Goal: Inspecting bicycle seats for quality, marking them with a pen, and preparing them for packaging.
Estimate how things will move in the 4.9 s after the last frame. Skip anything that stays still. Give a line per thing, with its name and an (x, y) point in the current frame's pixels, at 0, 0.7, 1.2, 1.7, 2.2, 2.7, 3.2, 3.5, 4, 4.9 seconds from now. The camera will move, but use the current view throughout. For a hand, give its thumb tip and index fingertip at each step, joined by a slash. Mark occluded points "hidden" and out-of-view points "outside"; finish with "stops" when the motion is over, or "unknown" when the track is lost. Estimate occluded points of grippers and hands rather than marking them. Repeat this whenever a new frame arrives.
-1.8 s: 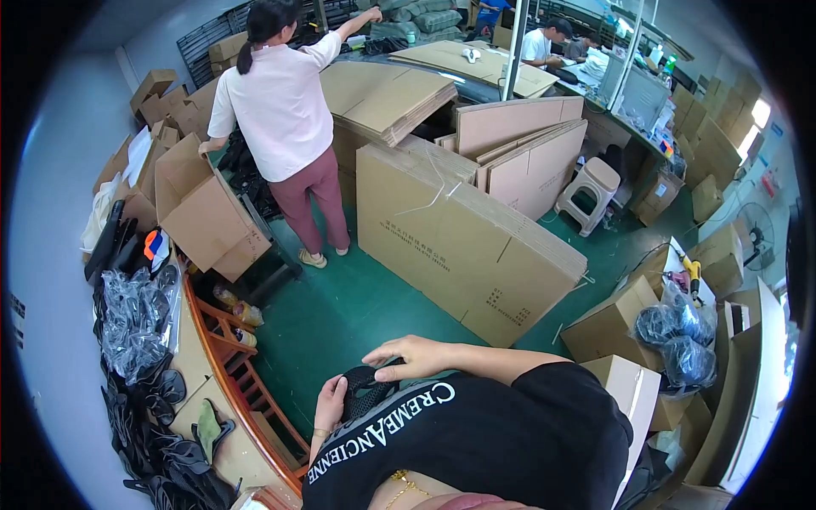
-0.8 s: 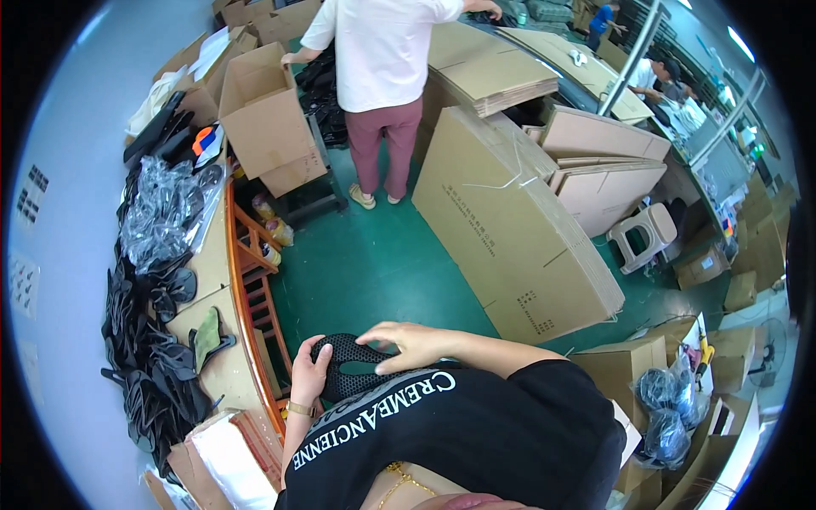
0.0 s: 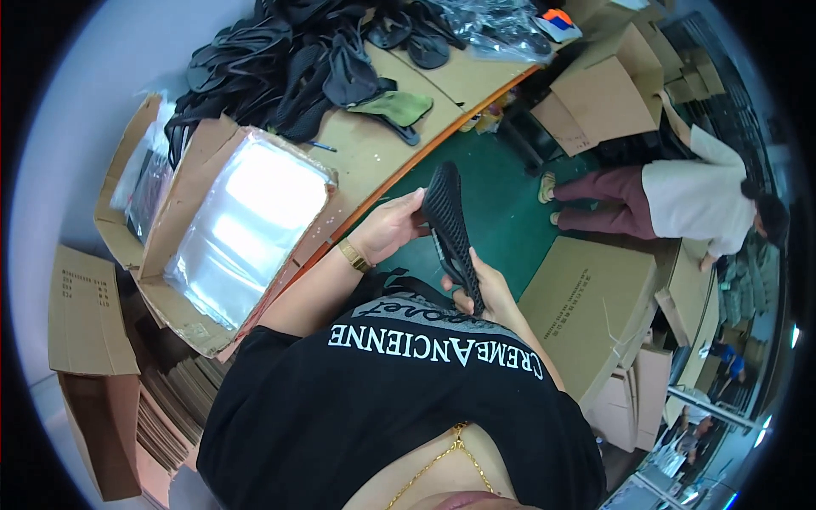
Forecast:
black honeycomb bicycle seat: (450, 229) (392, 182) (392, 73) (311, 117) (277, 192) (243, 191) (245, 106) (286, 54) outside hidden
clear plastic bag: hidden hidden (249, 231) (247, 233) (241, 229) (226, 209) (237, 103) (280, 52) outside hidden
left hand: (416, 187)/(444, 192) (353, 159)/(376, 161) (284, 203)/(279, 212) (244, 222)/(257, 232) (240, 222)/(245, 219) (270, 184)/(271, 180) (285, 123)/(286, 122) (338, 105)/(344, 110) (370, 78)/(382, 73) (271, 118)/(286, 111)
right hand: (473, 250)/(448, 258) (416, 188)/(390, 206) (408, 108)/(400, 96) (360, 132)/(344, 104) (315, 164)/(319, 171) (293, 194)/(265, 172) (288, 125)/(281, 129) (322, 90)/(315, 82) outside/(393, 1) (340, 97)/(319, 72)

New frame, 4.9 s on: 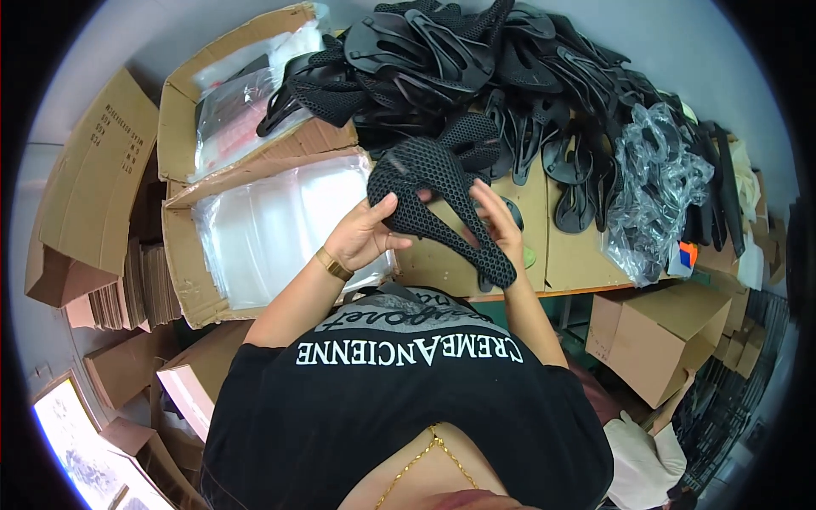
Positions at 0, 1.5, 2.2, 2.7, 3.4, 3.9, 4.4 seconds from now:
black honeycomb bicycle seat: (433, 201) (369, 216) (378, 220) (374, 218) (379, 229) (383, 219) (392, 219)
left hand: (391, 196)/(411, 191) (351, 241)/(353, 209) (359, 244)/(360, 212) (355, 241)/(357, 209) (357, 249)/(357, 219) (351, 242)/(353, 212) (366, 240)/(368, 205)
right hand: (467, 231)/(474, 190) (429, 245)/(424, 240) (431, 238)/(438, 233) (442, 237)/(447, 231) (435, 246)/(440, 242) (507, 206)/(497, 212) (425, 268)/(429, 211)

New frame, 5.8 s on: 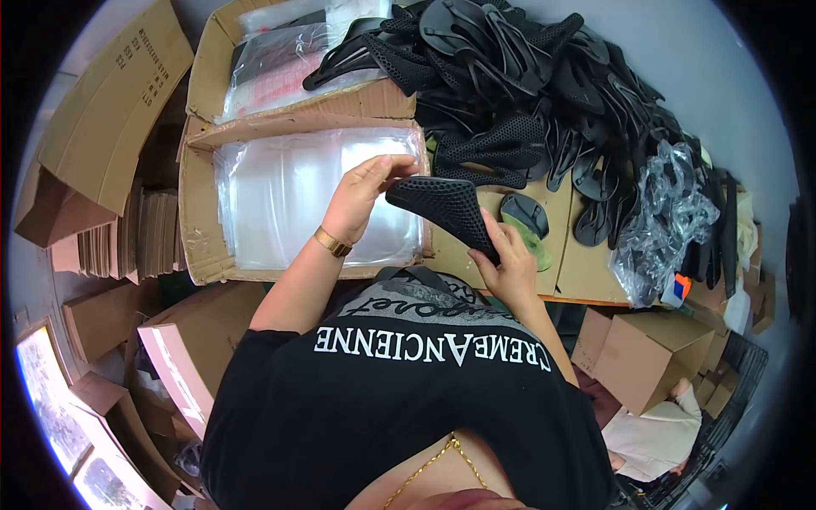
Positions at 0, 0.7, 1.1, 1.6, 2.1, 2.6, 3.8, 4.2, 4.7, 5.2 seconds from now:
black honeycomb bicycle seat: (449, 210) (461, 216) (458, 215) (463, 222) (452, 226) (460, 227) (460, 226) (459, 225) (561, 258) (566, 237)
left hand: (386, 156)/(409, 163) (399, 176)/(425, 192) (406, 183)/(428, 191) (409, 186)/(434, 194) (410, 190)/(424, 190) (427, 198)/(443, 197) (456, 191)/(451, 183) (454, 205)/(452, 172) (424, 247)/(431, 234) (428, 247)/(432, 234)
right hand: (474, 255)/(481, 213) (482, 251)/(495, 217) (497, 252)/(517, 216) (485, 255)/(505, 216) (457, 269)/(473, 234) (466, 275)/(468, 247) (449, 265)/(472, 236) (448, 263)/(459, 247) (536, 272)/(554, 282) (549, 260)/(561, 270)

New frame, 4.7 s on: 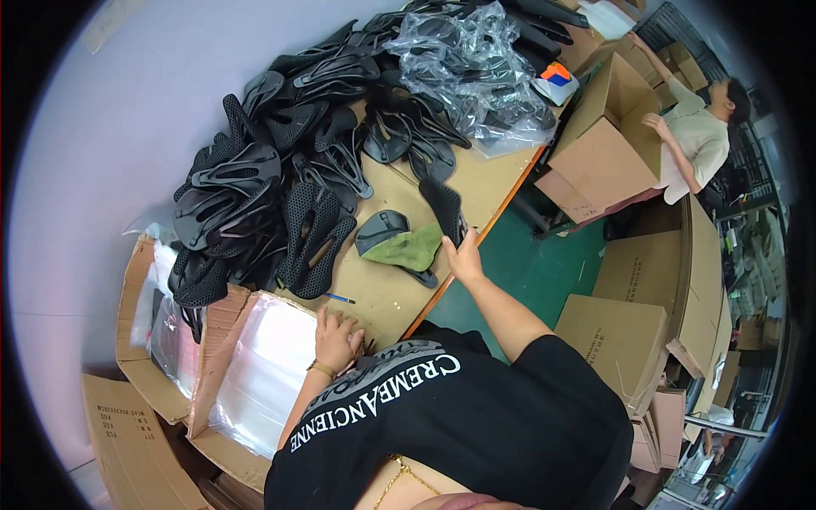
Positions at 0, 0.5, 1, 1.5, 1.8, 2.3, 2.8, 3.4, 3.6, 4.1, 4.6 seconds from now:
black honeycomb bicycle seat: (445, 210) (429, 194) (430, 219) (434, 220) (461, 217) (475, 211) (480, 200) (480, 194) (479, 193) (469, 202) (443, 223)
left hand: (360, 335)/(354, 323) (364, 331)/(357, 320) (357, 327)/(352, 314) (408, 244)/(422, 211) (445, 224)/(466, 192) (475, 221)/(498, 198) (470, 224)/(488, 201) (470, 209)/(461, 175) (468, 209)/(460, 174) (466, 199)/(444, 171) (425, 173)/(423, 186)
right hand: (444, 242)/(465, 228) (441, 222)/(459, 213) (433, 248)/(455, 236) (443, 250)/(459, 230) (468, 244)/(480, 226) (484, 238)/(494, 221) (487, 230)/(498, 215) (492, 231)/(502, 213) (491, 230)/(501, 211) (476, 239)/(483, 219) (467, 258)/(460, 251)

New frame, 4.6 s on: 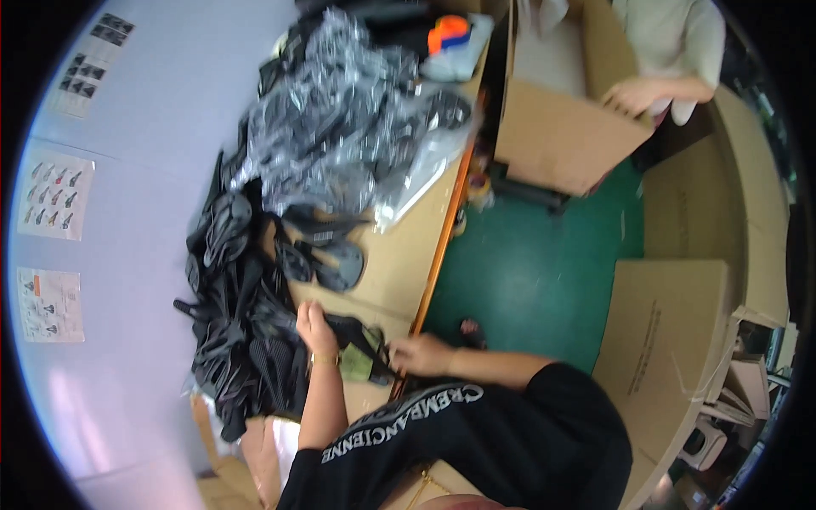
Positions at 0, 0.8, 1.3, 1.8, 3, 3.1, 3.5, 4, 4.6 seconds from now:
black honeycomb bicycle seat: (354, 339) (358, 337) (356, 334) (360, 347) (368, 340) (369, 338) (369, 355) (340, 398) (320, 434)
sandpaper sheet, gray with tan back: hidden hidden hidden hidden hidden hidden (484, 232) (347, 335) (299, 401)
left hand: (313, 304)/(319, 315) (356, 337)/(352, 345) (360, 339)/(357, 347) (351, 362)/(351, 363) (359, 342)/(355, 348) (358, 337)/(354, 345) (351, 331)/(346, 339) (322, 339)/(341, 335) (284, 386)/(304, 384)
right hand: (394, 359)/(394, 347) (410, 211)/(408, 206) (366, 221)/(364, 217) (405, 224)/(405, 221) (462, 206)/(465, 203) (468, 202)/(471, 198) (502, 240)/(504, 231) (367, 339)/(367, 321) (287, 411)/(242, 354)

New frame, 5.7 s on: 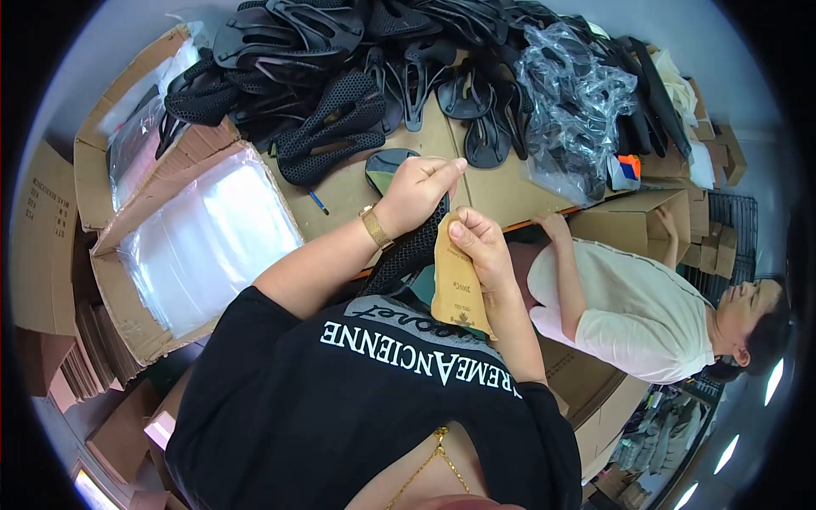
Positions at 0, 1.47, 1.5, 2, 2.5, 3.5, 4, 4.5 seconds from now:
black honeycomb bicycle seat: (411, 252) (393, 237) (394, 237) (394, 238) (383, 262) (380, 260) (387, 233) (382, 233)
sandpaper sheet, gray with tan back: (459, 278) (452, 268) (447, 268) (446, 282) (427, 262) (422, 264) (419, 282) (422, 278)
left hand: (460, 164)/(448, 192) (414, 143)/(417, 184) (416, 144)/(418, 183) (418, 142)/(420, 183) (425, 152)/(425, 190) (422, 154)/(437, 175) (409, 157)/(425, 158) (403, 152)/(419, 154)
right hand: (452, 222)/(450, 231) (454, 206)/(460, 218) (447, 210)/(454, 221) (429, 228)/(440, 239) (414, 208)/(428, 221) (415, 203)/(422, 217) (397, 226)/(410, 236) (401, 221)/(413, 231)

